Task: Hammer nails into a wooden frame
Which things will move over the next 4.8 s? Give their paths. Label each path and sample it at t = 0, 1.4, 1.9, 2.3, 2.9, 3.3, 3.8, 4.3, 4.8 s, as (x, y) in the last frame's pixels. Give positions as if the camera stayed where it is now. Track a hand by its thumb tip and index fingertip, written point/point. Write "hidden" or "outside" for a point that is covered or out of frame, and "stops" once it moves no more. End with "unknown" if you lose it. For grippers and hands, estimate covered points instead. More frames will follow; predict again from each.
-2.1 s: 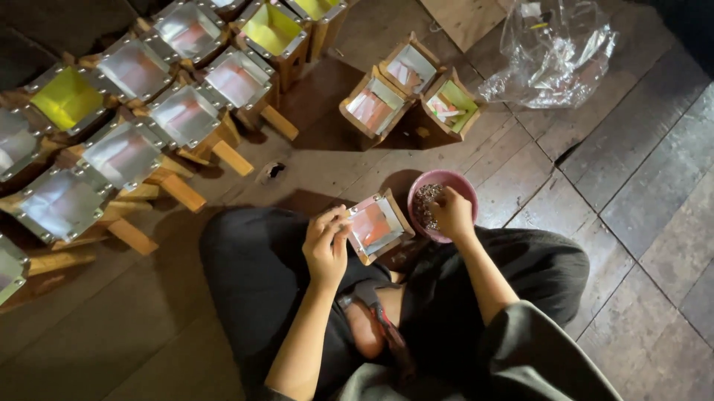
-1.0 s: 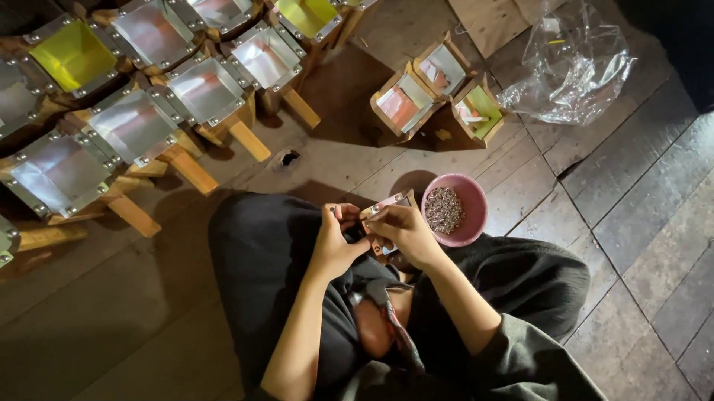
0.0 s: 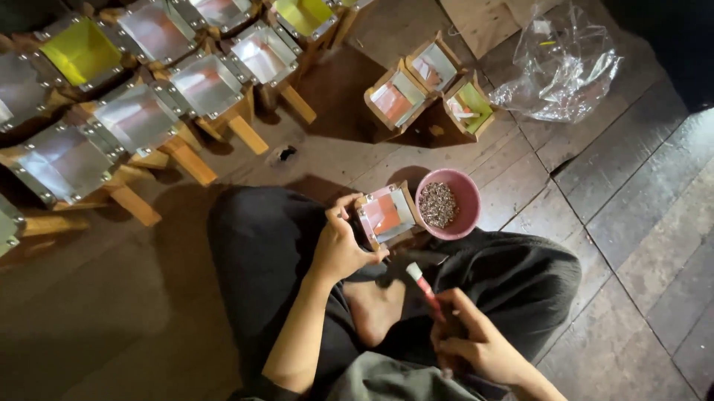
wooden box frame with metal trim: (386, 216) (390, 198) (389, 196) (384, 198) (393, 193) (393, 192) (395, 192) (393, 193) (384, 190)
claw hammer with red and black handle: (433, 301) (401, 309) (385, 309) stops
thin metal strip: hidden hidden hidden hidden (403, 212) (405, 217) (407, 211) (406, 211) (392, 173)
left hand: (383, 249)/(351, 206) (391, 234)/(352, 203) (392, 233)/(348, 200) (398, 236)/(349, 196) (402, 236)/(381, 228) (399, 223)/(387, 231) (403, 222)/(388, 229) (399, 220)/(390, 225) (396, 214)/(392, 211)
right hand: (434, 343)/(432, 313) (404, 330)/(395, 322) (405, 249)/(405, 244) (399, 195)/(394, 186) (415, 211)/(419, 206) (416, 212)/(419, 206) (419, 211)/(417, 200) (407, 215)/(421, 205) (400, 201)/(406, 184)

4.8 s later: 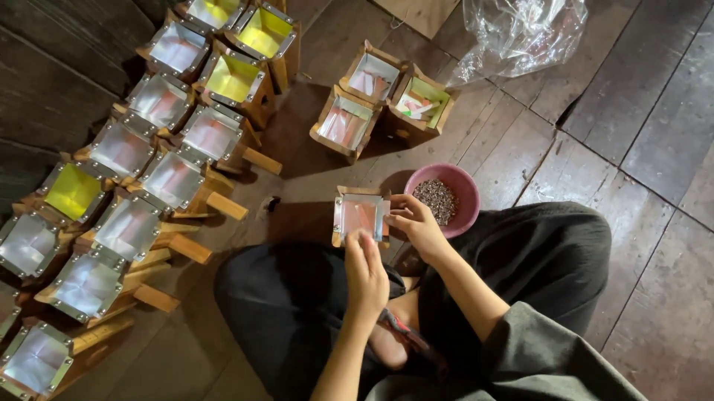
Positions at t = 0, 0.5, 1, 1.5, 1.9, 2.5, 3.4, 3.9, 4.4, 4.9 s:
claw hammer with red and black handle: (402, 331) (402, 331) (402, 331) (411, 327) (492, 253) (485, 254) (411, 317) stops
left hand: (373, 240)/(371, 237) (385, 198)/(382, 195) (388, 202)/(383, 196) (391, 203)/(389, 198) (392, 204)/(389, 197) (393, 202)/(391, 198) (386, 206)/(375, 186) (383, 212)/(366, 194) stops
right hand: (383, 220)/(386, 200) (385, 220)/(387, 201) (407, 254)/(410, 251) (424, 352)/(408, 335) (476, 291)/(490, 257) (459, 266)/(465, 240) (415, 338)/(418, 338) (383, 202)/(379, 196) (448, 181)/(442, 180) (437, 196)/(442, 193)

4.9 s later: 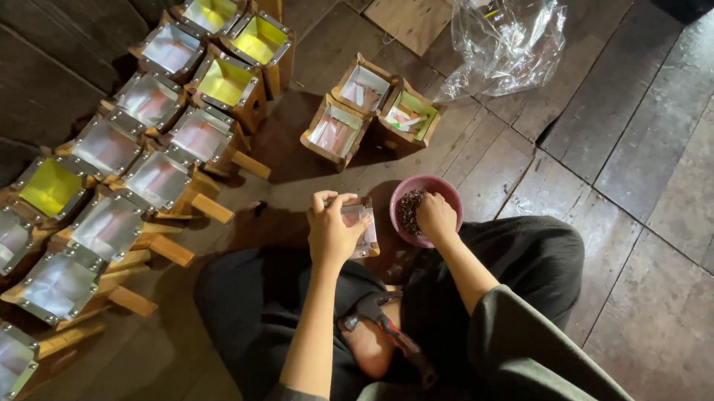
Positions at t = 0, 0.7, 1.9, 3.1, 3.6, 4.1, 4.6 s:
claw hammer with red and black handle: (390, 329) (390, 329) (390, 329) (404, 236) (402, 245) (419, 313) (394, 338)
left hand: (370, 218)/(354, 201) (368, 219)/(353, 202) (367, 219)/(352, 203) (368, 230)/(352, 203) (368, 231)/(352, 204) (333, 225)/(327, 201) (389, 230)/(397, 235)
right hand: (422, 208)/(426, 206) (424, 202)/(418, 195) (370, 209)/(380, 217) (408, 270)/(410, 237) (412, 271)/(412, 251) (419, 349)/(410, 325) (394, 358)/(401, 341)

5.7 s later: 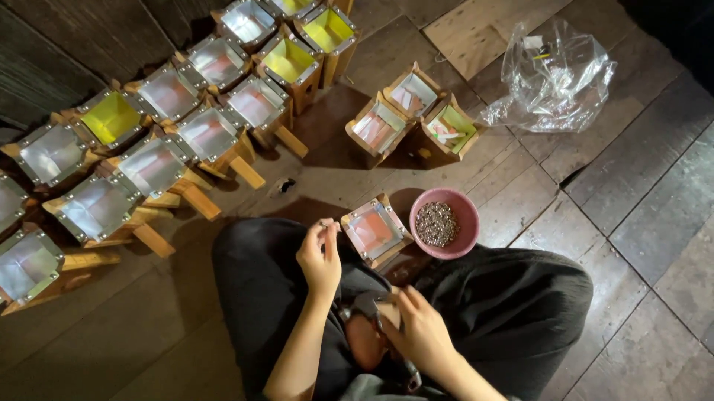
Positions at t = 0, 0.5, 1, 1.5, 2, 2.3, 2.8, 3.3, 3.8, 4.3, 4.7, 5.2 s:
claw hammer with red and black handle: (388, 334) (382, 329) (382, 329) (394, 322) (407, 275) (408, 280) (412, 285) (389, 333) stops
left hand: (333, 229)/(332, 224) (334, 223)/(332, 219) (346, 231)/(345, 225) (349, 235)/(349, 228) (350, 236)/(349, 229) (351, 236)/(353, 230) (343, 234)/(347, 225) (361, 231)/(354, 217) (361, 231)/(359, 228) (340, 229)/(343, 229) (317, 218)/(326, 224) (313, 218)/(327, 229)
right hand: (379, 317)/(388, 301) (349, 240)/(352, 236) (387, 279)/(398, 265) (397, 339)/(396, 331) (408, 301)/(409, 262) (403, 294)/(410, 257) (413, 320)/(408, 288) (398, 334)/(401, 327) (436, 229)/(438, 228) (454, 218)/(457, 212) (453, 222)/(456, 220) (455, 213)/(457, 216)

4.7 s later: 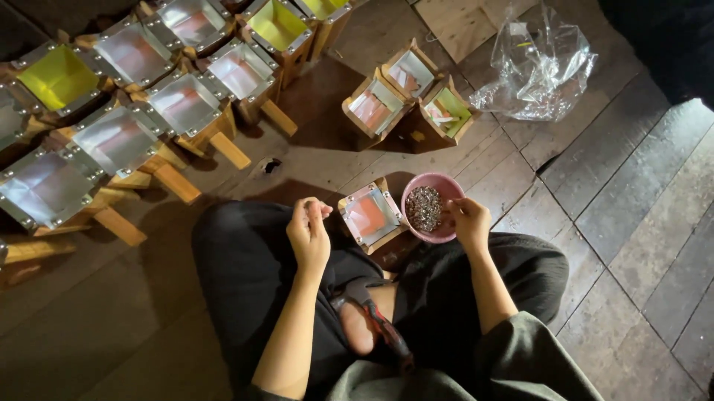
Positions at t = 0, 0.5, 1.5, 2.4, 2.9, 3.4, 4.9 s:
claw hammer with red and black handle: (378, 320) (378, 320) (378, 320) (429, 296) (402, 253) (412, 261) (385, 314)
left hand: (311, 200)/(320, 207) (307, 201)/(321, 213) (351, 224)/(325, 210) (376, 249)/(334, 210) (373, 252)/(332, 202) (371, 250)/(333, 204) (352, 214)/(325, 211)
right hand: (444, 206)/(446, 204) (448, 197)/(450, 200) (345, 216)/(350, 214) (424, 319)/(416, 290) (395, 273)/(399, 250) (409, 288)/(408, 258) (372, 225)/(373, 213)

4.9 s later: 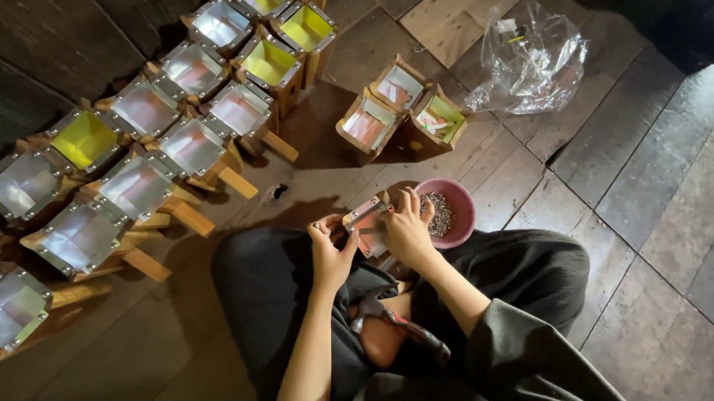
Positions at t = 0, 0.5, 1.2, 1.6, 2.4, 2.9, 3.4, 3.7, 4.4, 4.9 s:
wooden box frame with metal trim: (373, 226) (375, 227) (378, 226) (377, 228) (379, 225) (380, 223) stops
thin metal strip: hidden (396, 224) (395, 248) (393, 250) (393, 244) (394, 249) (394, 247) (398, 242) (389, 199) (386, 202)
left hand: (359, 230)/(333, 229) (350, 233)/(327, 237) (394, 258)/(371, 260) (387, 260)/(370, 261) (386, 249)/(367, 262) (386, 260)/(377, 256) (387, 254)/(374, 260) (390, 250)/(382, 252) (394, 213)/(402, 217) (405, 207)/(405, 205)
right hand: (382, 238)/(382, 225) (403, 225)/(404, 220) (402, 245)/(400, 239) (400, 247)/(399, 240) (404, 240)/(402, 237) (405, 244)/(404, 239) (407, 240)/(404, 235) (403, 239)/(407, 231) (406, 222)/(403, 208) (404, 223)/(401, 210)

